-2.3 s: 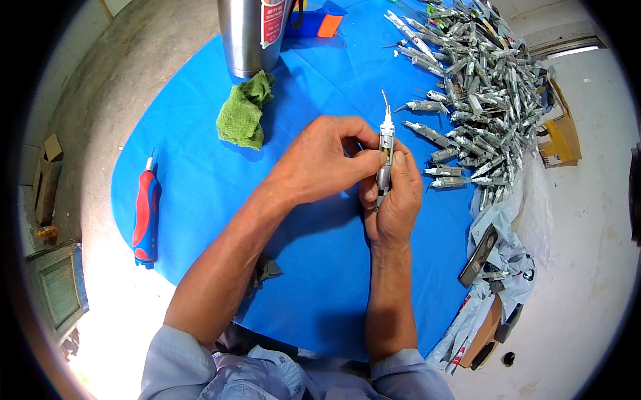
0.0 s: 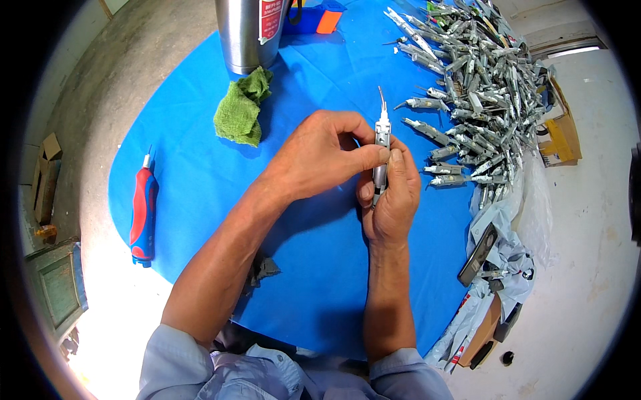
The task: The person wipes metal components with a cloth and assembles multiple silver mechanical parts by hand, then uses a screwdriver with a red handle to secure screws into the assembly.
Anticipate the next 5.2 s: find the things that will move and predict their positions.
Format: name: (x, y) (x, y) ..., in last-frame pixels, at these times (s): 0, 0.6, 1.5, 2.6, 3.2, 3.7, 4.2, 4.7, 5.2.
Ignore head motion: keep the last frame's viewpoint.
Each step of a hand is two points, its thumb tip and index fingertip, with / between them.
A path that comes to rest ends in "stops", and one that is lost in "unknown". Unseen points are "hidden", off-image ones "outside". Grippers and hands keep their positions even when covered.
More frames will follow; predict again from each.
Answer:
silver and white motor assembly with thin tip: (382, 148) (385, 149) (386, 149) (377, 140) (371, 137) stops
left hand: (383, 153)/(373, 152) (380, 150)/(376, 149) (380, 148)/(375, 149) (374, 139)/(373, 135) (353, 115)/(359, 123) (347, 118)/(351, 129) (362, 112)/(363, 121) (364, 124)/(365, 123) (364, 125)/(364, 122)
right hand: (402, 148)/(373, 134) (404, 148)/(377, 133) (402, 149)/(378, 133) (382, 151)/(372, 122) (373, 147)/(365, 125) (372, 147)/(359, 129) (383, 145)/(359, 126) stops

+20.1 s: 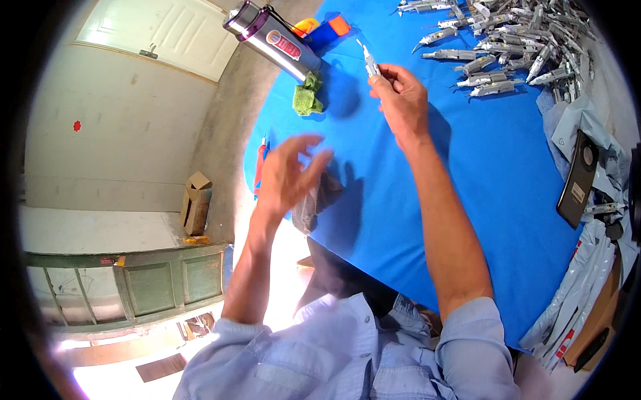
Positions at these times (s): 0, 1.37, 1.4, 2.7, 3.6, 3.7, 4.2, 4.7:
silver and white motor assembly with thin tip: (374, 72) (382, 214) (384, 222) (384, 230) (380, 224) (384, 231) stops
small dark gray cloth: (320, 195) (344, 223) (354, 232) (372, 260) (347, 220) (355, 237) (353, 233) (355, 226)
left hand: (327, 152)/(319, 143) (347, 223)/(344, 215) (353, 230)/(350, 221) (372, 246)/(376, 238) (353, 210)/(359, 201) (358, 222)/(364, 213) (354, 221)/(360, 213) (354, 217)/(358, 209)
right hand: (370, 77)/(368, 73) (381, 226)/(385, 203) (383, 229)/(386, 205) (388, 239)/(394, 223) stops

